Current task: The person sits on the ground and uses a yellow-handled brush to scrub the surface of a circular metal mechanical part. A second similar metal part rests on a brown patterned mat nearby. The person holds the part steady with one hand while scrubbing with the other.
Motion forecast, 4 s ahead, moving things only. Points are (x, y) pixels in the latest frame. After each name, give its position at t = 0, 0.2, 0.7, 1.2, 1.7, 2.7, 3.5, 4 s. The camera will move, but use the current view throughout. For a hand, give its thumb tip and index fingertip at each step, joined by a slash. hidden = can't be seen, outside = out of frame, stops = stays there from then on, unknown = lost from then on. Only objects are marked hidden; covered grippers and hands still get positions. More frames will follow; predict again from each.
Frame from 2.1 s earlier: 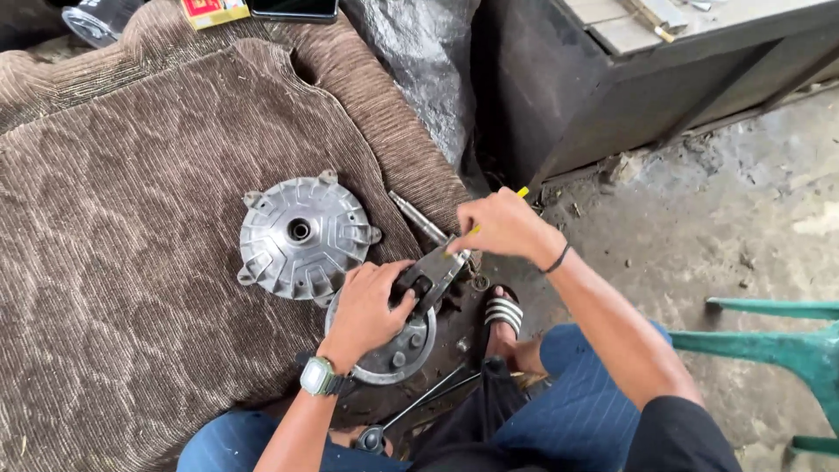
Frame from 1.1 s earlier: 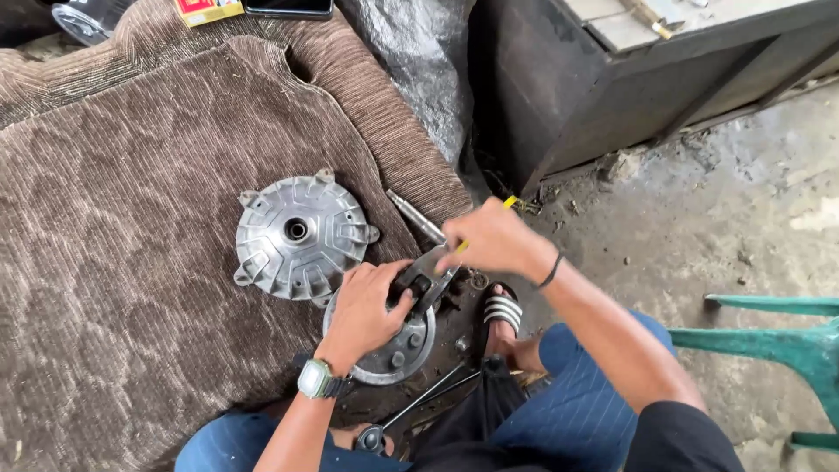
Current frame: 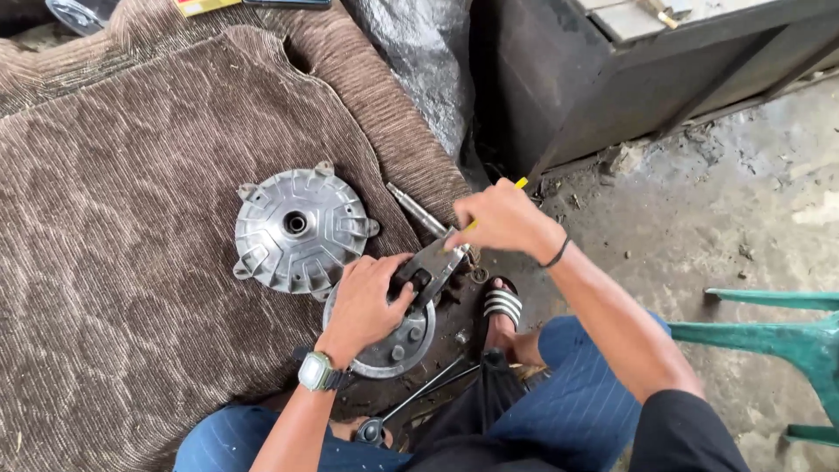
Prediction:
thin yellow-handled brush: (485, 215) (471, 231) (468, 242) (475, 235) (489, 213) (473, 237) (475, 233) (488, 214)
right hand: (443, 248)/(470, 230) (429, 276)/(451, 253) (430, 282)/(451, 258) (432, 278)/(455, 251) (451, 245)/(475, 227) (436, 271)/(458, 248) (431, 272)/(456, 248) (450, 243)/(472, 227)

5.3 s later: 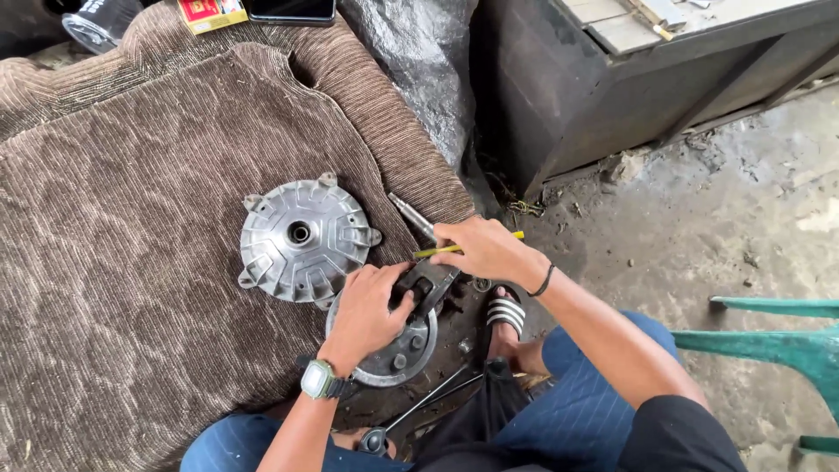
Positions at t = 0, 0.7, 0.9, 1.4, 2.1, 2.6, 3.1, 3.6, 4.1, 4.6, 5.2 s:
thin yellow-handled brush: (468, 245) (456, 245) (472, 233) (479, 225) (459, 248) (467, 246) (461, 254) (470, 241) (474, 236) (479, 229) (463, 250)
right hand: (436, 263)/(448, 253) (422, 281)/(439, 262) (427, 276)/(450, 252) (441, 260)/(457, 244) (428, 285)/(442, 262) (434, 285)/(449, 266) (432, 289)/(444, 266) (434, 276)/(450, 262) (436, 279)/(452, 253) (442, 270)/(460, 246) (431, 292)/(442, 265)

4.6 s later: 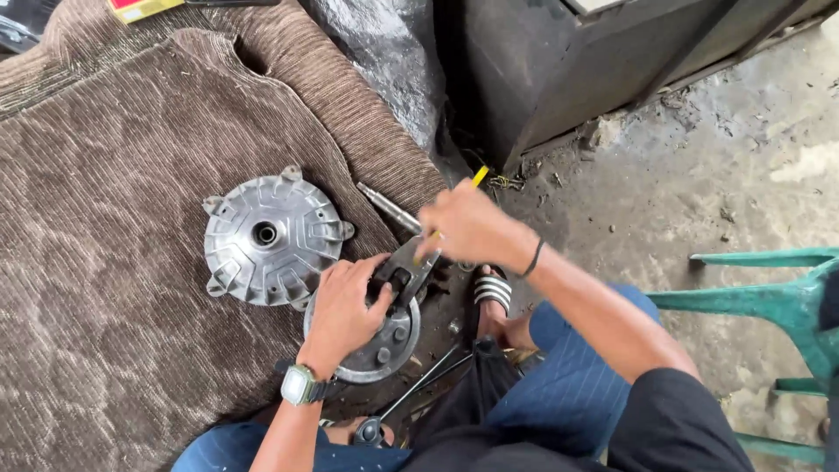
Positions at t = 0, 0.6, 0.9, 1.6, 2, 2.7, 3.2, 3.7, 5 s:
thin yellow-handled brush: (451, 215) (436, 238) (441, 224) (446, 223) (434, 229) (441, 219) (439, 219) (441, 218) (450, 217)
right hand: (415, 261)/(433, 234) (405, 286)/(416, 255) (407, 267)/(427, 246) (424, 259)/(435, 249) (401, 259)/(422, 242) (400, 266)/(421, 237) (392, 265)/(420, 243) (395, 261)/(423, 241) (407, 261)/(431, 234)

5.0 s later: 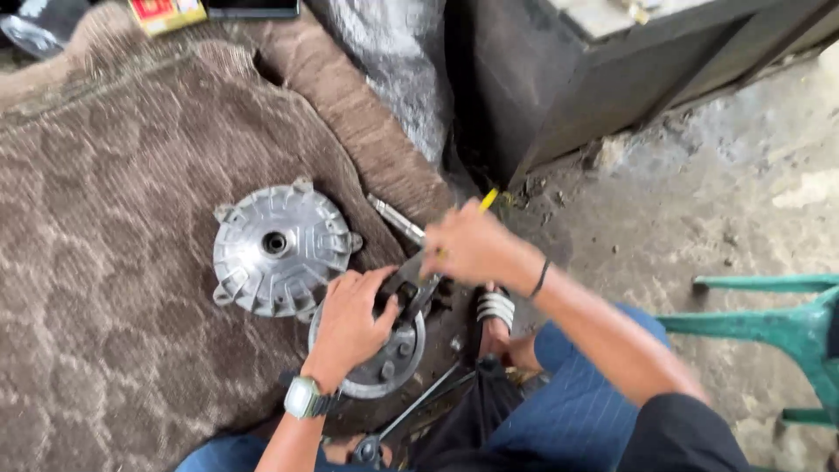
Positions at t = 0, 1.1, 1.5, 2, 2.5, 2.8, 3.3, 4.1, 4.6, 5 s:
thin yellow-handled brush: (459, 233) (459, 226) (465, 220) (462, 222) (457, 223) (463, 223) (462, 218) (457, 216) (444, 238) (451, 234)
right hand: (416, 276)/(439, 249) (419, 271)/(437, 252) (423, 253)/(444, 243) (422, 254)/(443, 241) (416, 261)/(436, 244) (423, 261)/(441, 243) (422, 256)/(438, 235) (419, 252)/(437, 234) (407, 287)/(424, 255) (410, 283)/(431, 253)

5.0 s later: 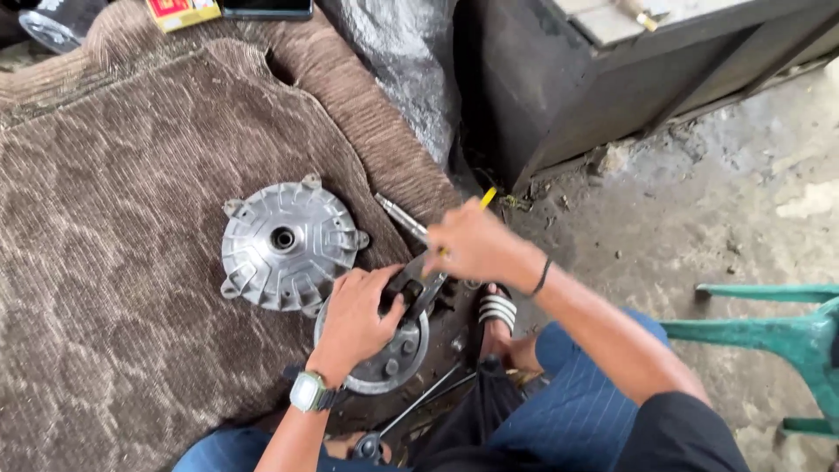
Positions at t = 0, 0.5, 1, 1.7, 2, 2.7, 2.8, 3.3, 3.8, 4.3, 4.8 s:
thin yellow-handled brush: (459, 233) (466, 228) (472, 216) (453, 240) (451, 242) (452, 249) (463, 229) (450, 246) (453, 247) (468, 229) (469, 221)
right hand: (417, 281)/(438, 252) (425, 264)/(449, 250) (431, 251)/(452, 233) (415, 281)/(437, 262) (417, 274)/(436, 259) (416, 292)/(432, 271) (420, 252)/(443, 250) (416, 283)/(433, 269) (418, 285)/(434, 269) (448, 267)/(452, 254) (428, 257)/(447, 243)

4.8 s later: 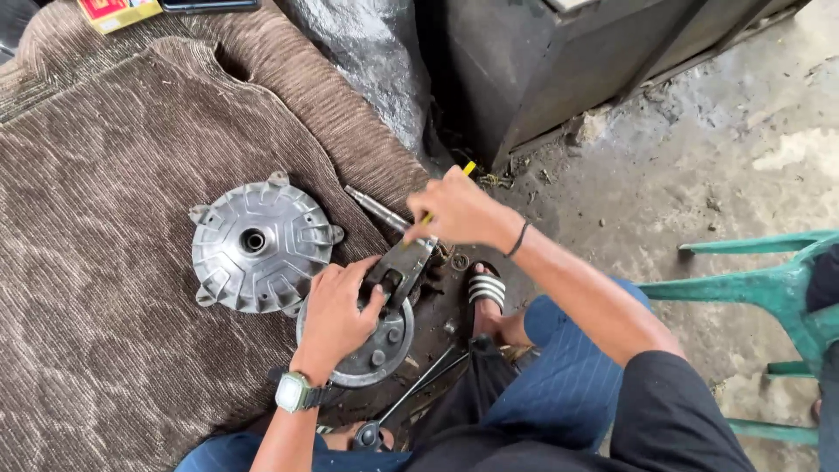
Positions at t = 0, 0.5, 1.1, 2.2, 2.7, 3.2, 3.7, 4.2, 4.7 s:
thin yellow-handled brush: (439, 203) (441, 195) (426, 225) (424, 223) (428, 210) (427, 218) (435, 209) (436, 205) (425, 213)
right hand: (400, 245)/(420, 227) (403, 238)/(423, 210) (393, 278)/(410, 248) (397, 277)/(409, 244) (398, 259)/(412, 234) (396, 268)/(411, 241) (403, 259)/(424, 234) (402, 251)/(421, 226) (388, 270)/(409, 247)

